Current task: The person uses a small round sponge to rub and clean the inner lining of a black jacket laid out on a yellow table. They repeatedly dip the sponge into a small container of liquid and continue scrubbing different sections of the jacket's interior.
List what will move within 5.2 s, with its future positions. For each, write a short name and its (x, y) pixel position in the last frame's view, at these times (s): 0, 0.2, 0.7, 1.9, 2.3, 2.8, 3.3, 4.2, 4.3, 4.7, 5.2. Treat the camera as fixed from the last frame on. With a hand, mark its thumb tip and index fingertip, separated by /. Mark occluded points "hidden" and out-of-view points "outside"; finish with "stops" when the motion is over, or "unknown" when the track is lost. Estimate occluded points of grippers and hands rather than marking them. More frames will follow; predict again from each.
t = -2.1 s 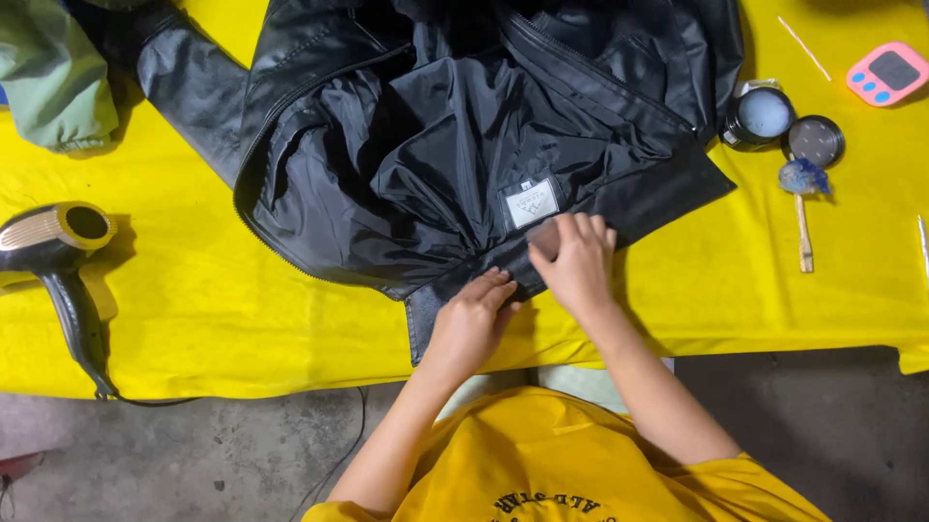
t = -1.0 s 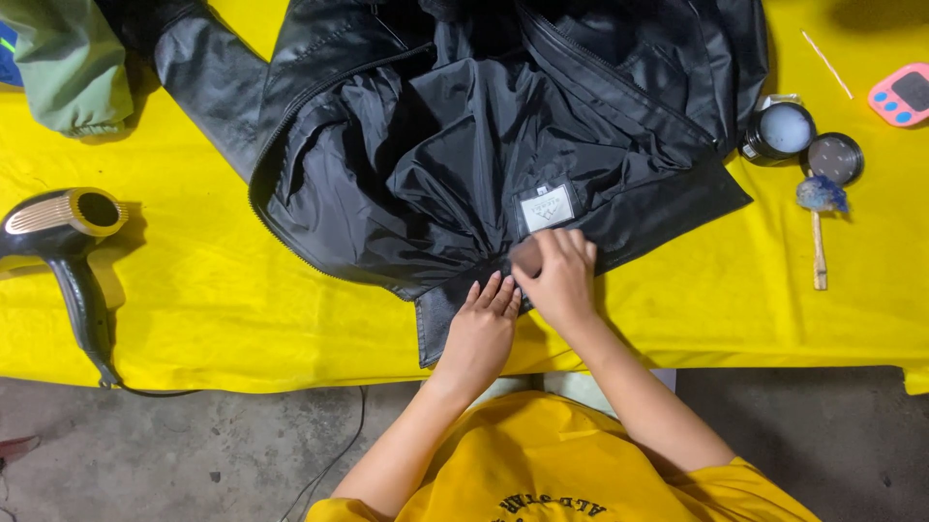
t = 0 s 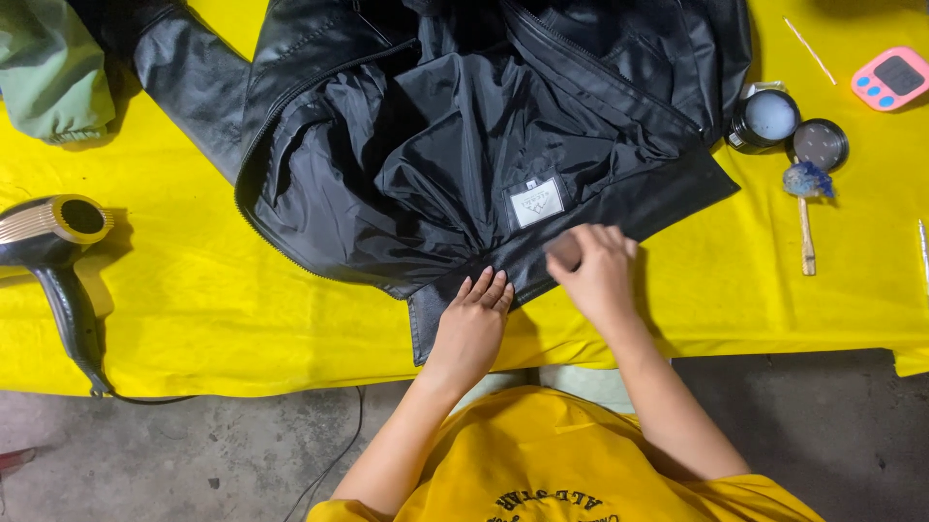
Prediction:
dark brown sponge: (563, 251) (554, 262) (681, 223) (790, 181) (815, 118) (762, 114) (793, 109) (616, 207) (598, 216) (620, 204) (633, 208)
left hand: (496, 309)/(513, 285) (498, 309)/(513, 284) (506, 295)/(511, 277) (613, 254)/(629, 223) (609, 257)/(627, 225) (612, 276)/(630, 244) (639, 296)/(633, 245) (638, 321)/(627, 266) (638, 323)/(624, 271) (638, 321)/(628, 266) (598, 246)/(603, 229)
right hand: (545, 262)/(572, 238) (538, 277)/(559, 248) (654, 227)/(693, 210) (765, 178)/(808, 157) (795, 133)/(828, 96) (756, 121)/(757, 108) (779, 109)/(797, 96) (597, 216)/(613, 198) (582, 228)/(594, 209) (603, 212)/(618, 194) (616, 209)/(634, 193)

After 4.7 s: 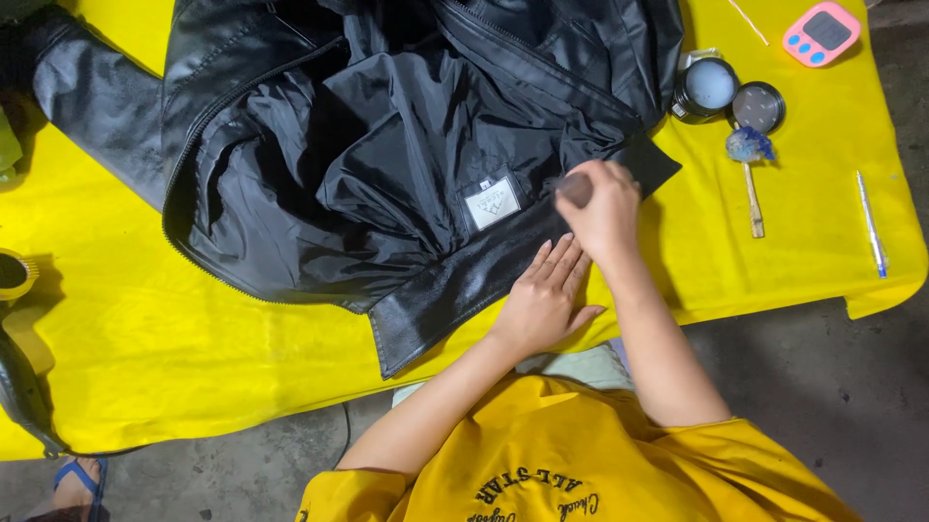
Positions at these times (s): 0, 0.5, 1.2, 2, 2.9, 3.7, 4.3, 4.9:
dark brown sponge: (575, 190) (588, 193) (579, 195) (548, 207) (571, 216) (579, 234) (612, 228) (614, 229)
left hand: (603, 307)/(588, 253) (557, 236)/(559, 218) (545, 239)/(531, 192) (546, 245)/(524, 180) stops
right hand: (559, 200)/(571, 180) (571, 195)/(587, 177) (562, 198)/(580, 181) (530, 219)/(542, 195) (558, 221)/(559, 198) (568, 243)/(559, 226) (599, 241)/(593, 222) (604, 242)/(598, 226)

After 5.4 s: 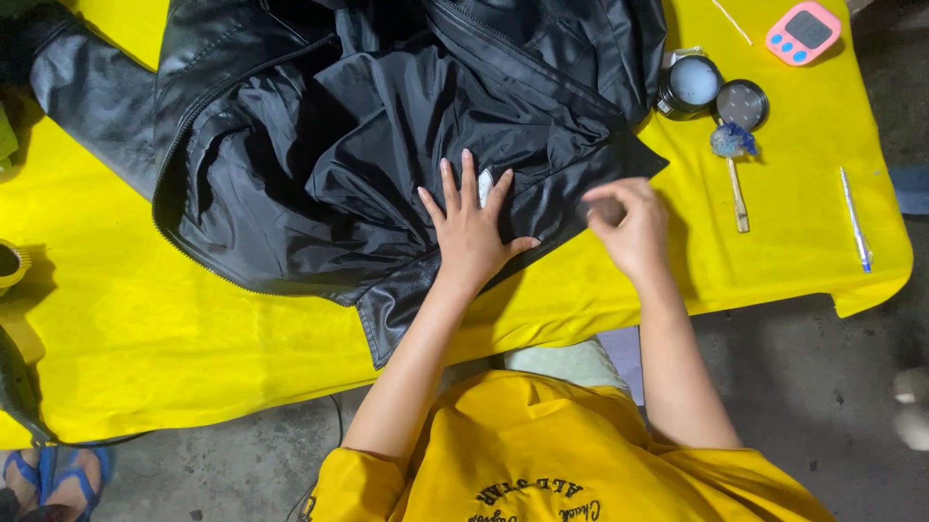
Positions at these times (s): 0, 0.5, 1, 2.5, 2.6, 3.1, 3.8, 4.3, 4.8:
dark brown sponge: (607, 210) (556, 210) (539, 200) (549, 191) (578, 179) (584, 184) (582, 181) (587, 185) (548, 196)
left hand: (534, 242)/(509, 172) (567, 268)/(558, 238) (549, 265)/(553, 250) (537, 259)/(546, 243) (540, 259)/(547, 245) (534, 223)/(515, 171) (536, 229)/(514, 169) (555, 220)/(540, 160) (551, 216)/(538, 155)
right hand: (588, 221)/(587, 202) (543, 224)/(541, 199) (522, 209)/(527, 185) (534, 197)/(542, 180) (558, 175)/(575, 160) (562, 178)/(587, 162) (565, 177)/(582, 160) (561, 182)/(585, 164) (529, 202)/(539, 183)

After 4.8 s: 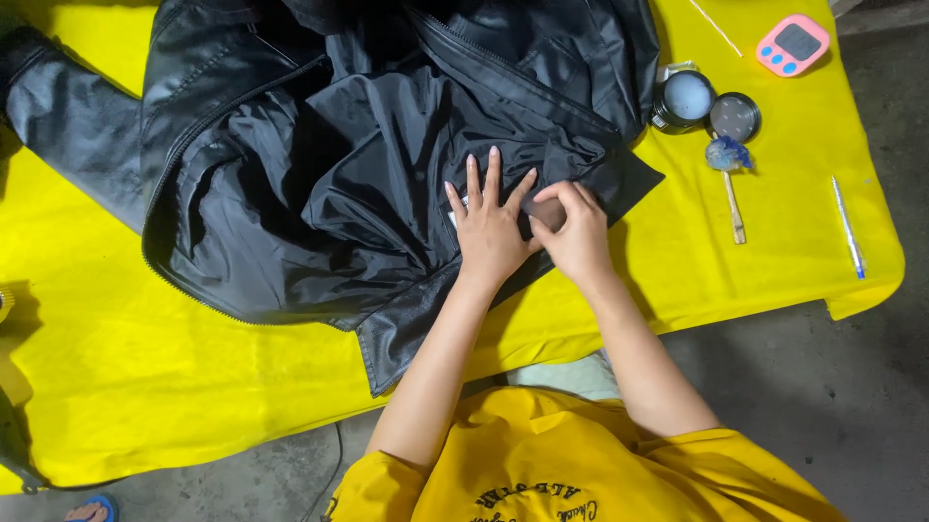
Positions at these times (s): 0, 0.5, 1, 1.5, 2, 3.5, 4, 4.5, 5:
dark brown sponge: (546, 213) (690, 197) (564, 228) (565, 242) (612, 214) (547, 243) (494, 261) (558, 235) (534, 285)
black leather jacket: (399, 149) (399, 149) (394, 140) (361, 134) (365, 165) stops
left hand: (550, 233)/(534, 173) (339, 252)/(320, 237) (206, 214)/(174, 219) (144, 194)/(7, 189) (357, 348)/(379, 301) (511, 316)/(510, 304) (496, 319)/(494, 309) stops
right hand: (527, 220)/(536, 201) (680, 194)/(716, 173) (553, 239)/(555, 213) (547, 250)/(549, 224) (598, 224)/(604, 198) (533, 252)/(550, 230) (477, 273)/(482, 253) (547, 240)/(560, 225) (525, 304)/(523, 282)

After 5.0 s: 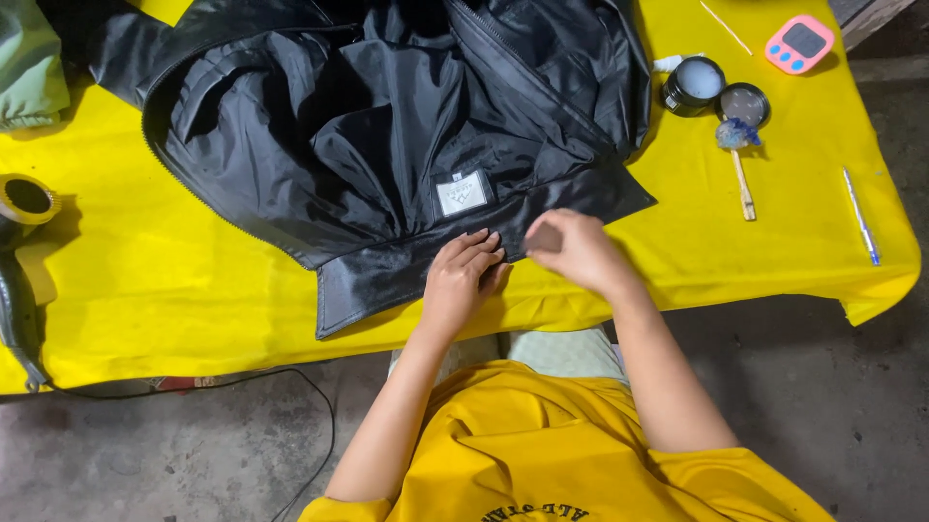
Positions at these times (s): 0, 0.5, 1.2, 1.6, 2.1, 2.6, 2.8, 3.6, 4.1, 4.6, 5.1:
dark brown sponge: (544, 239) (534, 199) (677, 182) (644, 161) (649, 137) (657, 135) (658, 121) (592, 128) (551, 132) (631, 105) (603, 178)
left hand: (507, 263)/(502, 254) (508, 260)/(504, 253) (509, 243)/(506, 238) (577, 241)/(580, 207) (600, 232)/(613, 198) (581, 200)/(595, 156) (544, 165)/(550, 138) (578, 176)/(582, 159) (587, 236)/(599, 208) (583, 244)/(606, 217) (573, 237)/(599, 223)
right hand: (535, 257)/(534, 237) (525, 207)/(527, 190) (652, 178)/(668, 171) (632, 156)/(630, 148) (644, 129)/(637, 127) (656, 122)/(641, 121) (659, 104)/(640, 111) (561, 46)/(560, 61) (532, 147)/(537, 127) (612, 100)/(632, 95) (583, 182)/(596, 167)

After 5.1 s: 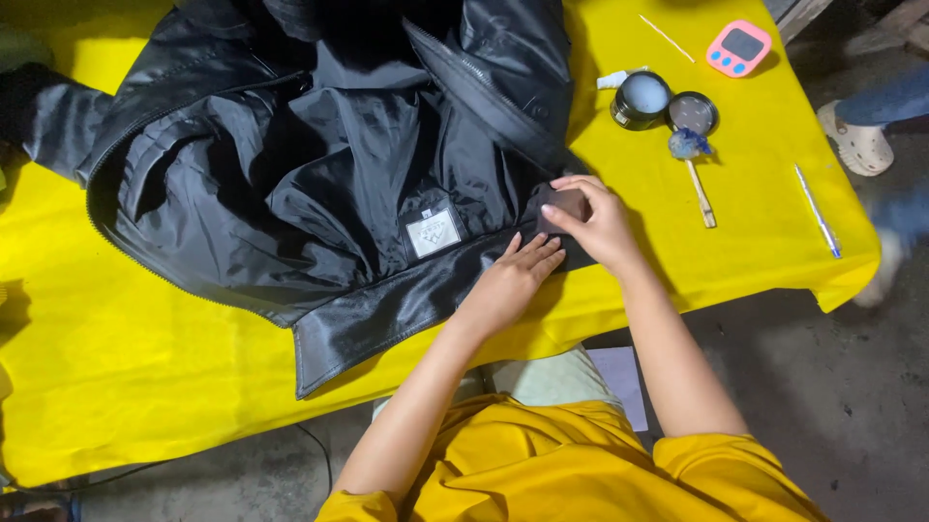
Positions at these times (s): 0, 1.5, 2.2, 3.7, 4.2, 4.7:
dark brown sponge: (563, 209) (641, 91) (647, 94) (677, 72) (651, 98) (708, 87)
left hand: (542, 267)/(565, 251) (589, 295)/(586, 237) stops
right hand: (544, 215)/(556, 198) (649, 87)/(649, 75) (656, 86)/(662, 84) (697, 67)/(675, 61) (673, 95)/(639, 103) (721, 82)/(726, 56)

